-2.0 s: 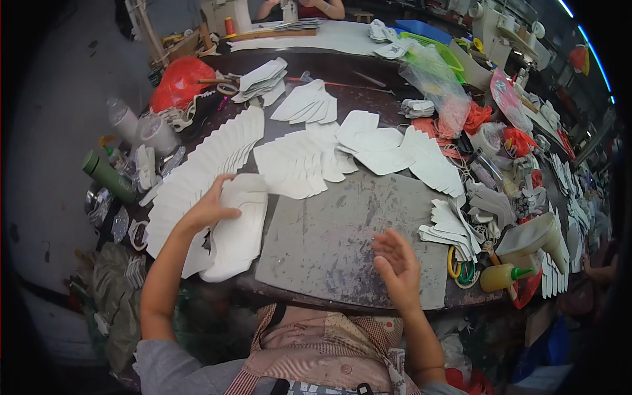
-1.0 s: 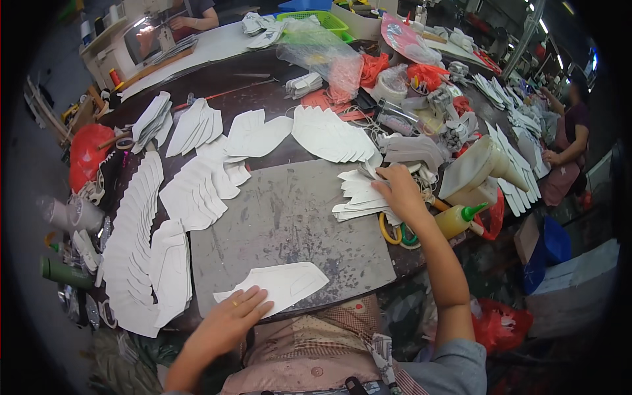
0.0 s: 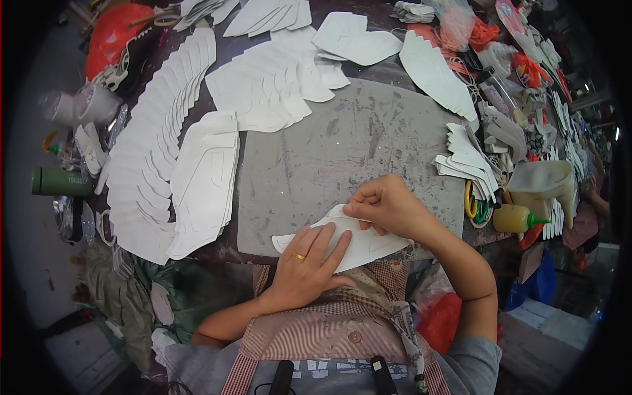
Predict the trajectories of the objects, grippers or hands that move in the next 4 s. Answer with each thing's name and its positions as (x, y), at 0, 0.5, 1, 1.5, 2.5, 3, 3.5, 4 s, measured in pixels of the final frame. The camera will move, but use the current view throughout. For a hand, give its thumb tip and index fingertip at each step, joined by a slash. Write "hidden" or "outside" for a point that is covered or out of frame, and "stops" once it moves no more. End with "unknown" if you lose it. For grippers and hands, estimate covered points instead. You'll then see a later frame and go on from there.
white shoe upper panel: (351, 242) (351, 242) (350, 242) (348, 241) (359, 233) (346, 232) (352, 237) (196, 203)
narrow white angled strip: (370, 219) (376, 220) (374, 218) (374, 219) (374, 213) (379, 213) (368, 211) (205, 146)
left hand: (352, 283)/(347, 235) (356, 282)/(349, 237) (354, 279)/(348, 238) (352, 280)/(348, 237) (372, 290)/(369, 233) (381, 284)/(399, 227) (338, 238)/(329, 200) (161, 209)/(136, 185)
right hand: (347, 209)/(356, 217) (352, 211)/(359, 220) (354, 209)/(358, 218) (352, 211)/(356, 218) (389, 213)/(401, 217) (410, 238)/(416, 238) (390, 221)/(393, 222) (473, 166)/(475, 156)

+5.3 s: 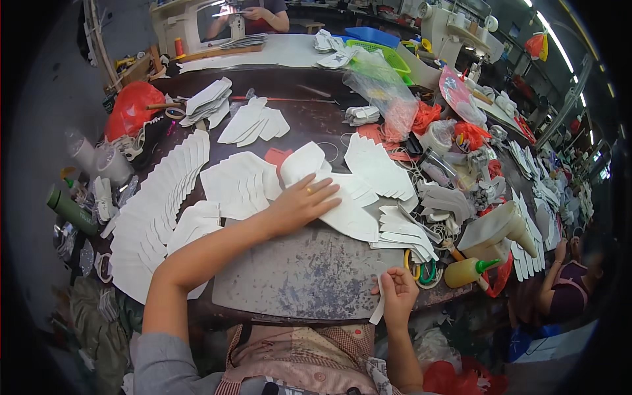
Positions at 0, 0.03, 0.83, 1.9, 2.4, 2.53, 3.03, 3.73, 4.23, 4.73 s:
white shoe upper panel: (344, 209) (347, 207) (266, 44) (312, 229) (263, 227) (301, 279) (309, 308) (311, 307) stops
white shoe upper panel: hidden hidden hidden (314, 259) (301, 234) stops
narrow white angled strip: (379, 300) (381, 300) hidden (363, 262) (354, 256) (356, 261) (345, 302) (333, 292) stops
left hand: (318, 205)/(340, 195) (321, 201)/(345, 192) (268, 59)/(269, 36) (291, 258)/(292, 234) (261, 263)/(270, 243) (288, 311)/(301, 290) (308, 338)/(309, 306) (313, 339)/(309, 308) (323, 334)/(305, 304) (330, 338)/(311, 289)
right hand: (383, 275)/(385, 271) (384, 276)/(386, 271) (299, 200)/(298, 188) (345, 227)/(342, 231) (344, 232)/(343, 235) (347, 231)/(345, 232) (317, 285)/(319, 284) (313, 282)/(318, 285) (348, 285)/(356, 287) (345, 289)/(352, 288)

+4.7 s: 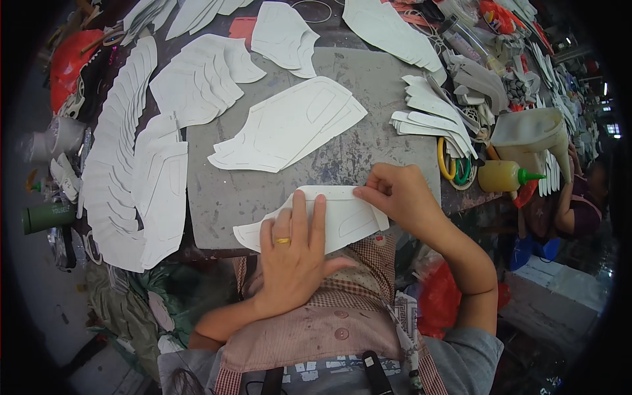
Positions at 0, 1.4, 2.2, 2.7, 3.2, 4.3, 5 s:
white shoe upper panel: (321, 219) (217, 204) (166, 198) stops
white shoe upper panel: (288, 124) (288, 124) (308, 114) (268, 112) (336, 229) (331, 228) (332, 222)
white shoe upper panel: (312, 139) hidden hidden (306, 126) (290, 130) stops
narrow white angled strip: (346, 194) (259, 143) (172, 149) stops
narrow white angled strip: hidden (423, 116) (379, 132) (323, 129) (412, 114) (357, 203) (356, 196)
left hand: (350, 263)/(317, 201) (171, 236)/(152, 214) (301, 119)/(278, 89) (236, 103)/(235, 103) (313, 214)/(323, 195) (337, 261)/(332, 225) (338, 271)/(329, 217)
right hand: (362, 193)/(371, 190) (438, 131)/(438, 119) (397, 146)/(400, 132) (337, 137)/(341, 130) (423, 120)/(422, 114) (325, 198)/(333, 200) (377, 194)/(388, 199)

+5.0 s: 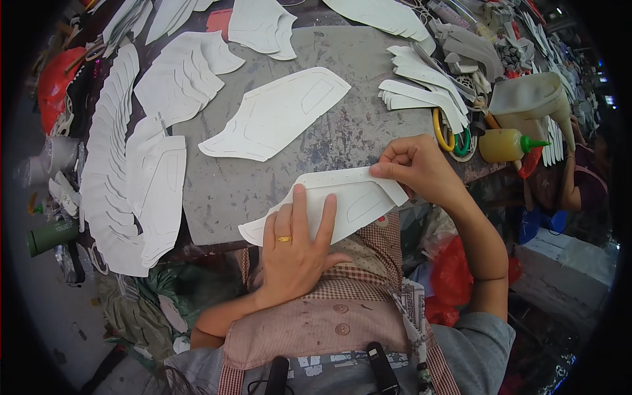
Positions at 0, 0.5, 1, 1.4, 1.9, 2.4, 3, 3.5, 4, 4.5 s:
white shoe upper panel: (331, 205) (315, 206) (312, 206) (339, 207) (163, 193) stops
white shoe upper panel: (276, 114) (276, 114) (276, 114) (276, 114) (276, 114) (295, 145) (317, 215) (319, 215) (321, 211) (322, 207)
narrow white angled strip: (354, 176) (350, 176) (350, 175) (361, 176) (163, 150) stops
narrow white angled strip: hidden hidden hidden (410, 91) (438, 92) (407, 165) (354, 185) (346, 182) (350, 179) (341, 177)
left hand: (341, 256)/(325, 200) (368, 253)/(378, 193) (372, 250)/(382, 187) (331, 193)/(321, 153) (149, 195)/(109, 166) (284, 186)/(283, 171) (327, 264)/(299, 219) (333, 263)/(303, 221) (340, 269)/(302, 217) (342, 258)/(305, 191)
right hand: (374, 171)/(386, 176) (393, 182)/(399, 184) (396, 200)/(407, 188) (427, 99)/(428, 84) (442, 101)/(444, 94) (409, 137)/(405, 138) (308, 183)/(316, 182) (312, 181)/(319, 183) (358, 174)/(370, 176) (354, 173)/(362, 171)

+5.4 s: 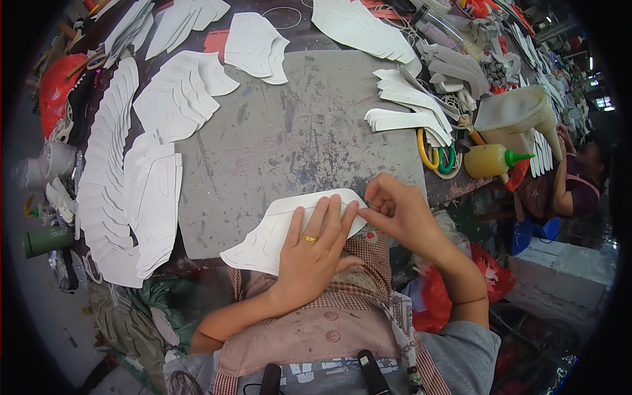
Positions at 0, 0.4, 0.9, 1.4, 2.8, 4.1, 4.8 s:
white shoe upper panel: (294, 229) (307, 224) (154, 196) (155, 202) stops
white shoe upper panel: (362, 30) (362, 30) (362, 30) (362, 30) (270, 139) (312, 223) (312, 225)
narrow white angled strip: (324, 197) (324, 197) (160, 157) (160, 150) stops
narrow white angled strip: hidden hidden (386, 124) (481, 135) (402, 211) (311, 197) (286, 192)
left hand: (357, 265)/(354, 208) (289, 237)/(271, 188) (145, 210)/(105, 192) (364, 153)/(398, 124) (284, 191)/(277, 147) (320, 265)/(299, 222) (330, 270)/(302, 223)
right hand: (363, 213)/(372, 202) (366, 208)/(365, 199) (399, 133)/(399, 117) (456, 134)/(463, 130) (393, 174)/(389, 170) (298, 190)/(305, 193) (319, 192)/(328, 193)

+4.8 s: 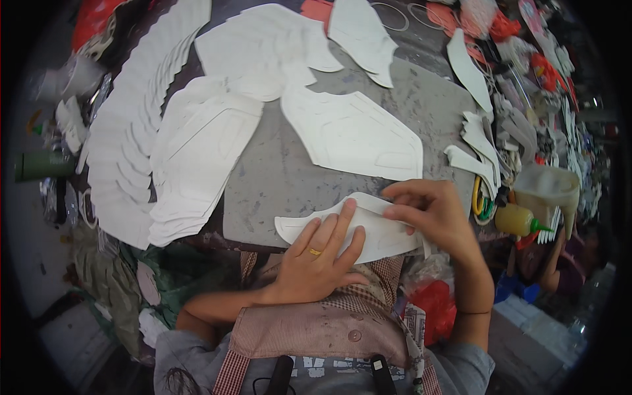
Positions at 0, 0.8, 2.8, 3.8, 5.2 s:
white shoe upper panel: (357, 231) (343, 224) (196, 168) stops
white shoe upper panel: (355, 134) (355, 134) (355, 134) (362, 215) (351, 231)
narrow white angled strip: (383, 207) (392, 206) (221, 109) stops
narrow white angled strip: hidden hidden (527, 258) (450, 176) (378, 208)
left hand: (366, 280)/(357, 230) (382, 282)/(390, 224) (443, 186)/(476, 164) (350, 252)/(376, 238) (361, 273)/(348, 227)
right hand: (389, 207)/(392, 209) (408, 213)/(414, 203) (528, 261)/(527, 255) (451, 182)/(447, 174) (367, 199)/(373, 206)

